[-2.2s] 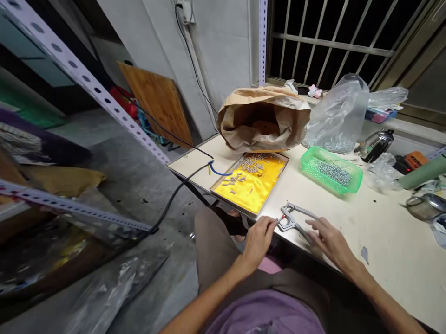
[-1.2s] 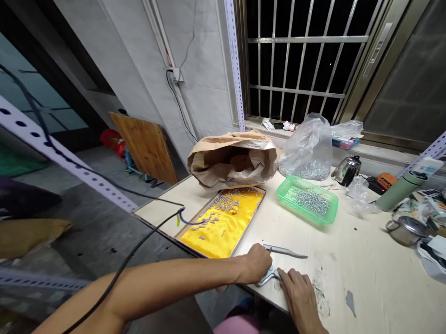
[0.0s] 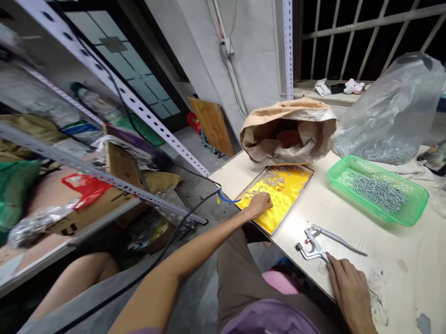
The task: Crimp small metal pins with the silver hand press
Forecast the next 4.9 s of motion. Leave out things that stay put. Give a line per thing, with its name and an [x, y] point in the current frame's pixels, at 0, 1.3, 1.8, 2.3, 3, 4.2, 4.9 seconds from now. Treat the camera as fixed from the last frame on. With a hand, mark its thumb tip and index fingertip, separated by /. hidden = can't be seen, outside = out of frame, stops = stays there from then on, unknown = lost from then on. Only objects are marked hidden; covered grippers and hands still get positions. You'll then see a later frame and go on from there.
silver hand press pliers: [321, 245] [334, 243] [333, 245] [331, 253] [335, 254] [332, 253] [317, 247]
small metal pin: hidden [308, 246] [306, 250] [306, 261] [308, 259] hidden hidden
left hand: [270, 205]/[269, 205] [311, 246]/[305, 250] [307, 251]/[302, 255] [306, 263]/[302, 265] [315, 266]/[302, 266] [329, 268]/[327, 262] [343, 316]/[348, 284]
right hand: [330, 265]/[326, 253] [345, 265]/[331, 252] [337, 263]/[331, 255] [346, 240]/[340, 240] [338, 256]/[342, 250] [341, 268]/[341, 278] [346, 248]/[343, 243]

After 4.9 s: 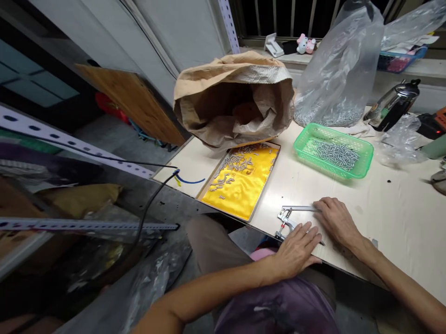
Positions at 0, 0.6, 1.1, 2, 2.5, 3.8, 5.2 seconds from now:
silver hand press pliers: [292, 219] [296, 212] [262, 233] [262, 233] [262, 233] [297, 220] [295, 223]
small metal pin: hidden hidden hidden [227, 187] [223, 190] [280, 227] [281, 226]
left hand: [320, 263]/[322, 237] [314, 251]/[314, 234] [229, 196]/[230, 198] [228, 186]/[229, 194] [227, 189]/[227, 194] [280, 229]/[277, 231] [284, 231]/[276, 232]
right hand: [318, 209]/[315, 206] [277, 224]/[277, 229] [328, 159]/[329, 153] [225, 182]/[228, 188] [220, 185]/[223, 189] [312, 235]/[306, 233] [310, 234]/[313, 212]

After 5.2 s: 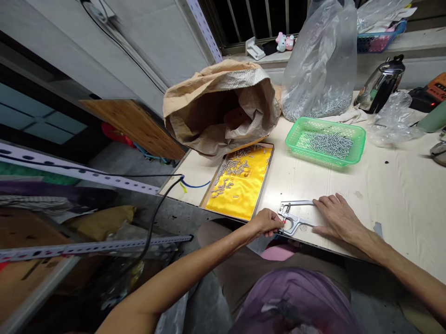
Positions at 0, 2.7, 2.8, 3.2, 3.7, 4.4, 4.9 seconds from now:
silver hand press pliers: [294, 216] [289, 210] [289, 209] [290, 213] [294, 206] [288, 216] [293, 213]
left hand: [287, 225]/[279, 227] [311, 221]/[309, 218] [312, 222]/[310, 214] [320, 243]/[319, 228] [300, 249]/[303, 242] [244, 198]/[247, 200] [283, 219]/[281, 222]

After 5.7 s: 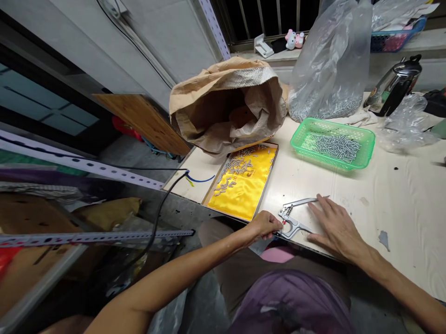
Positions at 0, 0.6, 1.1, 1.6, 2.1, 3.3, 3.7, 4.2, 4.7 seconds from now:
silver hand press pliers: [295, 217] [294, 219] [296, 221] [303, 219] [297, 212] [282, 217] stops
small metal pin: hidden hidden hidden hidden hidden hidden hidden [236, 180] [265, 208]
left hand: [285, 226]/[280, 230] [286, 226]/[280, 230] [285, 224]/[284, 223] [307, 236]/[315, 215] [308, 215]/[304, 213] [308, 231]/[310, 225] [231, 182]/[233, 184] [236, 179]/[238, 183] [265, 210]/[265, 211]
right hand: [309, 233]/[309, 207] [310, 231]/[310, 202] [313, 229]/[306, 211] [317, 233]/[316, 213] [314, 212]/[313, 216] [274, 198]/[274, 200] [346, 151]/[348, 141] [247, 177]/[244, 180] [293, 209]/[288, 208]

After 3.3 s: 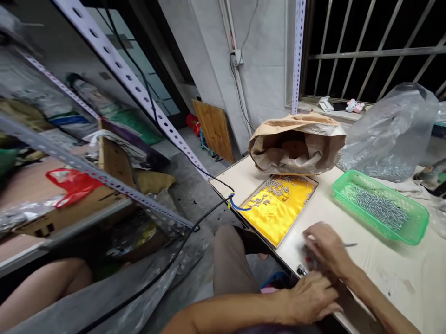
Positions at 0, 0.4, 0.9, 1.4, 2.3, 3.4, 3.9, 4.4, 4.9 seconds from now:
silver hand press pliers: [312, 260] [319, 261] [319, 261] [316, 258] [320, 260] [318, 264] [329, 268] [325, 267] [315, 261]
small metal pin: hidden hidden [274, 202] [297, 242] [304, 266] [304, 267] hidden hidden hidden
left hand: [334, 290]/[336, 285] [267, 201]/[268, 204] [275, 201]/[273, 205] [297, 244]/[295, 245] [307, 269]/[300, 270] [305, 266]/[297, 272] [330, 284]/[344, 260] [331, 280]/[329, 278] [345, 326]/[347, 302]
right hand: [311, 236]/[309, 237] [398, 220]/[399, 210] [294, 206]/[287, 207] [330, 257]/[321, 253] [346, 291]/[336, 289] [334, 284]/[337, 258] [335, 288]/[339, 264] [343, 284]/[340, 291] [354, 255]/[351, 256]

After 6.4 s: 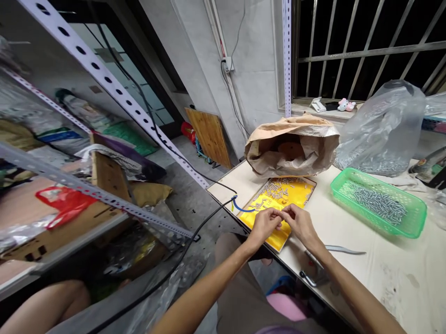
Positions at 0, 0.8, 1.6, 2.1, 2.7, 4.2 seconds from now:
small metal pin: [281, 214] [291, 233] [306, 265] [306, 268] [306, 268] hidden
left hand: [283, 216]/[282, 216] [294, 234]/[289, 235] [306, 269]/[303, 271] [308, 272]/[303, 274] [309, 272]/[299, 273] [355, 321]/[354, 295]
right hand: [282, 208]/[282, 215] [304, 223]/[298, 219] [342, 287]/[336, 285] [335, 291]/[339, 248] [337, 285]/[339, 257] [354, 257]/[350, 255]

